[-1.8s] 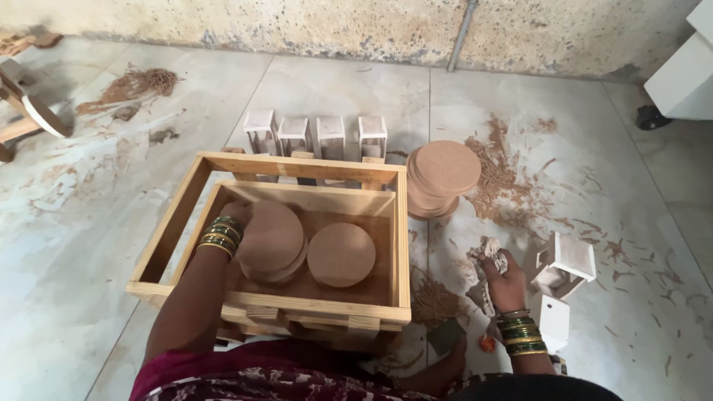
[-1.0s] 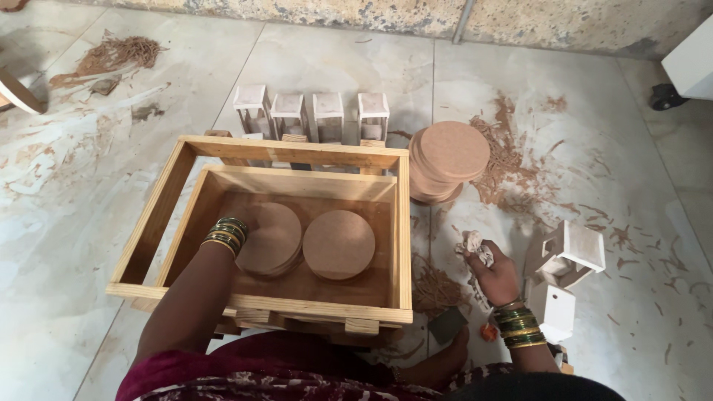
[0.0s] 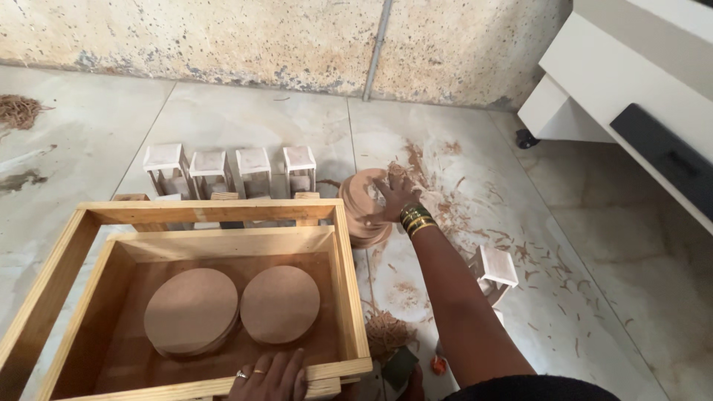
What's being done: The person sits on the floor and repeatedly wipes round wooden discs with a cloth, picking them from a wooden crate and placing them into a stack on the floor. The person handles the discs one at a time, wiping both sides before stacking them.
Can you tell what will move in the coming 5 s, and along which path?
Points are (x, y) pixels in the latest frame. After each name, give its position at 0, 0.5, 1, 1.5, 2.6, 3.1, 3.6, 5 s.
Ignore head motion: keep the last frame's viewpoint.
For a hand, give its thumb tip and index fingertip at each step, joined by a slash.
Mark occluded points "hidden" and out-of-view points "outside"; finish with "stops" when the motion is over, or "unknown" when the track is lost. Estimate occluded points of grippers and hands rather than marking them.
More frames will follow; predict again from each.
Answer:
crumpled off-white cloth: (379, 193) (374, 197) (429, 269) (457, 357) (466, 298) (442, 311) (499, 307) (463, 330)
round brown wooden disc: (371, 190) (371, 195) (416, 221) (448, 289) (434, 320) (449, 322) (435, 315) (425, 298)
left hand: (300, 367)/(295, 347) (299, 363)/(294, 345) (300, 370)/(295, 353) (354, 375)/(347, 336) (422, 326)/(418, 307) (414, 320)/(420, 310) (395, 314)/(403, 309) (377, 304)/(397, 308)
right hand: (367, 225)/(375, 179) (372, 228)/(367, 188) (431, 243)/(440, 227) (495, 292)/(467, 280) (462, 296)/(466, 272) (438, 318)/(442, 293) (507, 292)/(503, 279) (420, 387)/(414, 366)

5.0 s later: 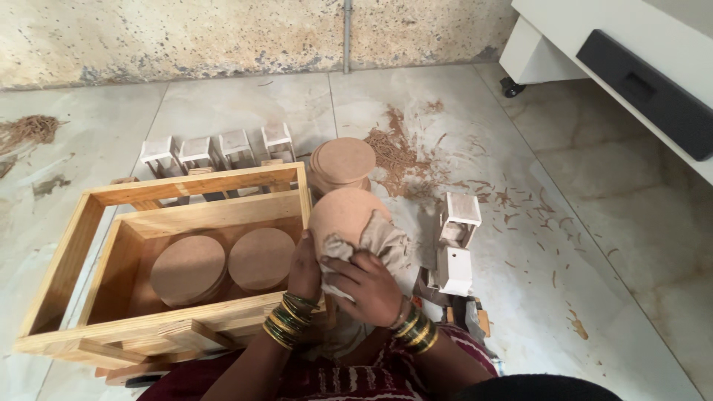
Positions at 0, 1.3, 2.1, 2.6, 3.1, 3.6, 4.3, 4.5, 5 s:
crumpled off-white cloth: (373, 245) (415, 275) (412, 278) (411, 273) (374, 257) (336, 237) (386, 241) (359, 228) (398, 222)
round brown wooden disc: (349, 226) (364, 241) (369, 241) (381, 226) (348, 232) (365, 239) (363, 264) (361, 272) (351, 236)
left hand: (304, 233)/(329, 239) (314, 237)/(333, 240) (323, 238)/(340, 236) (330, 242)/(325, 218) (329, 246)/(334, 234) (343, 268)/(347, 238) (355, 276)/(365, 252) (357, 274)/(357, 245) (338, 253)/(334, 229)
right hand: (339, 292)/(329, 275) (401, 253)/(399, 238) (411, 243)/(408, 230) (420, 235)/(419, 231) (373, 285)/(361, 271) (332, 239)/(328, 230) (390, 210)/(390, 209) (341, 242)/(344, 234) (397, 210)/(406, 209)

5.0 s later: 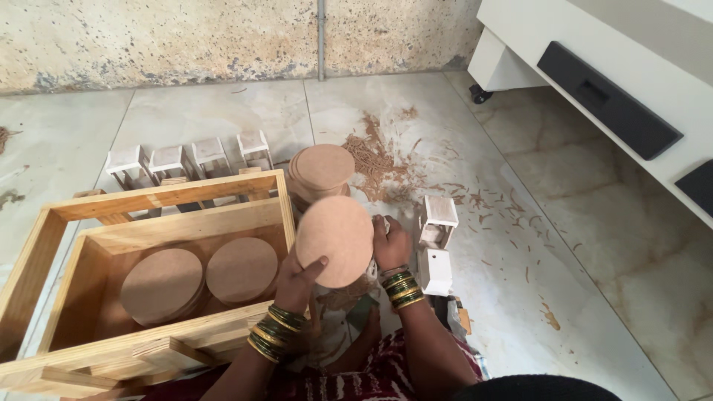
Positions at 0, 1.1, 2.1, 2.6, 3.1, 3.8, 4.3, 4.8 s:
crumpled off-white cloth: (381, 226) (352, 277) (351, 265) (349, 268) (343, 273) (340, 277) (323, 211) (315, 176)
round brown wooden disc: (335, 242) (246, 204) (241, 262) stops
left hand: (324, 259)/(318, 235) (212, 207)/(199, 183) (233, 249)/(207, 221) (246, 279)/(233, 228) (246, 299)/(261, 244) (249, 291)/(266, 246) (239, 301)/(266, 244) (236, 297)/(264, 243)
right hand: (380, 214)/(387, 213) (347, 276)/(350, 266) (344, 265)/(346, 259) (340, 269)/(340, 263) (335, 274)/(334, 269) (333, 278)/(333, 270) (323, 205)/(326, 200) (317, 172)/(307, 161)

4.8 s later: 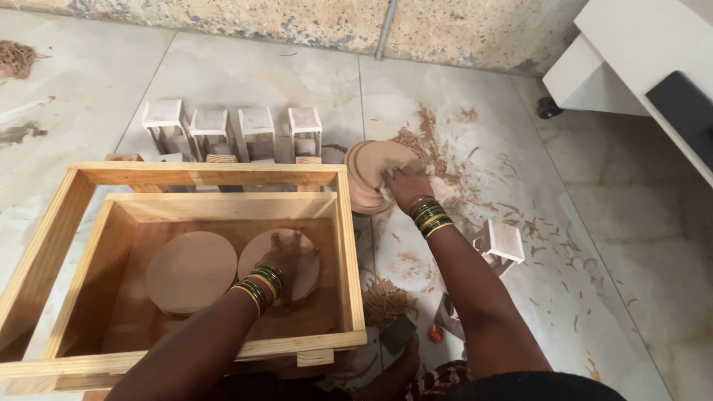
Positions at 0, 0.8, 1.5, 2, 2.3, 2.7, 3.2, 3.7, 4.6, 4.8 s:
crumpled off-white cloth: (389, 185) (450, 306) (497, 294) (497, 290) (475, 281) (489, 283) (486, 277) (505, 287) (424, 308) (443, 283)
round brown wooden disc: (385, 164) (416, 240) (418, 297) (419, 273) (422, 296) (440, 308) (428, 295) (421, 267) (419, 248) (411, 240)
left hand: (281, 311)/(317, 250) (399, 272)/(402, 237) (423, 315)/(437, 300) (428, 290)/(429, 274) (433, 307)/(440, 284) (451, 327)/(461, 302) (437, 309)/(439, 293) (418, 258)/(422, 270) (402, 246)/(409, 252) (389, 241)/(403, 241)
right hand: (393, 181)/(383, 165) (474, 266)/(466, 257) (468, 298)/(471, 286) (503, 276)/(490, 263) (463, 280)/(479, 261) (498, 264)/(491, 262) (487, 264)/(501, 249) (506, 281)/(516, 257) (412, 329)/(423, 295) (436, 306)/(446, 272)

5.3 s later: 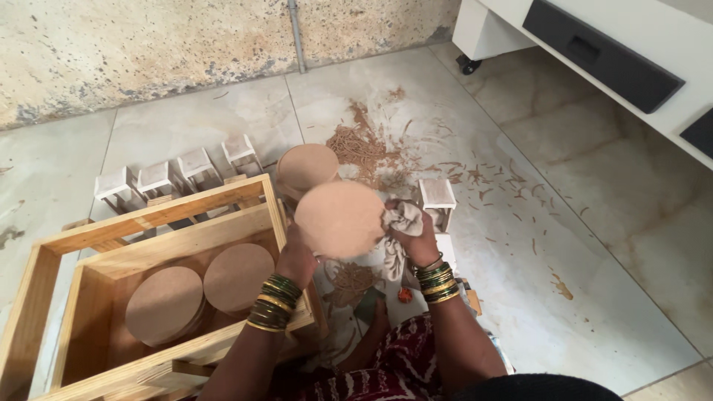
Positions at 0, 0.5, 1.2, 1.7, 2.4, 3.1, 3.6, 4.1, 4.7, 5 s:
crumpled off-white cloth: (400, 232) (377, 226) (345, 240) (383, 241) (360, 232) (347, 233) (347, 234) (345, 235) (340, 235) (303, 177)
round brown wooden disc: (340, 219) (331, 233) (334, 227) (278, 216) (152, 299) (167, 301) (164, 299) (164, 300) stops
left hand: (292, 221)/(311, 218) (330, 249)/(334, 233) (328, 254)/(336, 246) (235, 220)/(235, 202) (128, 282)/(119, 272) (139, 284)/(139, 273) (187, 296)/(154, 255) (189, 305)/(166, 257) (208, 272)/(192, 245) (263, 305)/(251, 282)
right hand: (384, 229)/(387, 208) (373, 228)/(360, 212) (337, 251)/(334, 226) (389, 210)/(396, 209) (357, 219)/(358, 214) (342, 228)/(348, 216) (343, 230)/(346, 216) (341, 232)/(343, 215) (341, 237)/(336, 222) (306, 185)/(299, 164)

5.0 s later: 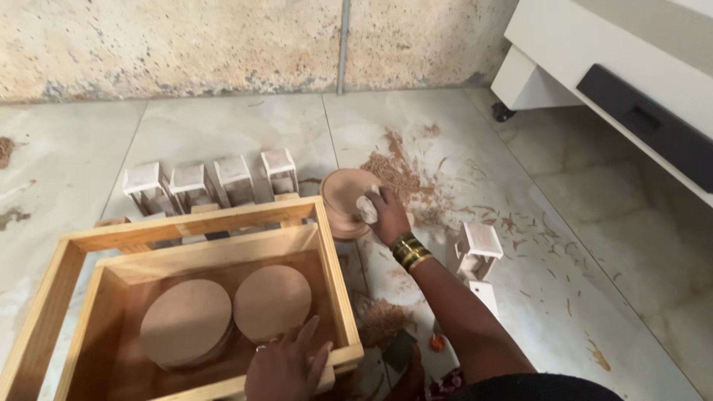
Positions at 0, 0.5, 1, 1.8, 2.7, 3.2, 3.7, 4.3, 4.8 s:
crumpled off-white cloth: (368, 207) (350, 206) (418, 301) (453, 286) (422, 277) (487, 272) (446, 254) (485, 318) (410, 338)
round brown wooden disc: (352, 192) (355, 193) (412, 245) (393, 305) (400, 318) (393, 287) (394, 290) (402, 302) (384, 272)
left hand: (327, 348)/(311, 319) (325, 350)/(314, 318) (330, 351)/(318, 313) (407, 318)/(402, 293) (400, 328)/(389, 318) (387, 293)/(387, 280) (382, 294)/(383, 284) (371, 292)/(375, 284) (374, 300)/(383, 288)
right hand: (368, 216)/(366, 193) (362, 219)/(344, 195) (450, 258)/(441, 249) (465, 282)/(449, 258) (407, 315)/(413, 298) (485, 259)/(489, 246) (438, 260)/(452, 236) (466, 305)/(461, 289) (417, 356)/(406, 334)

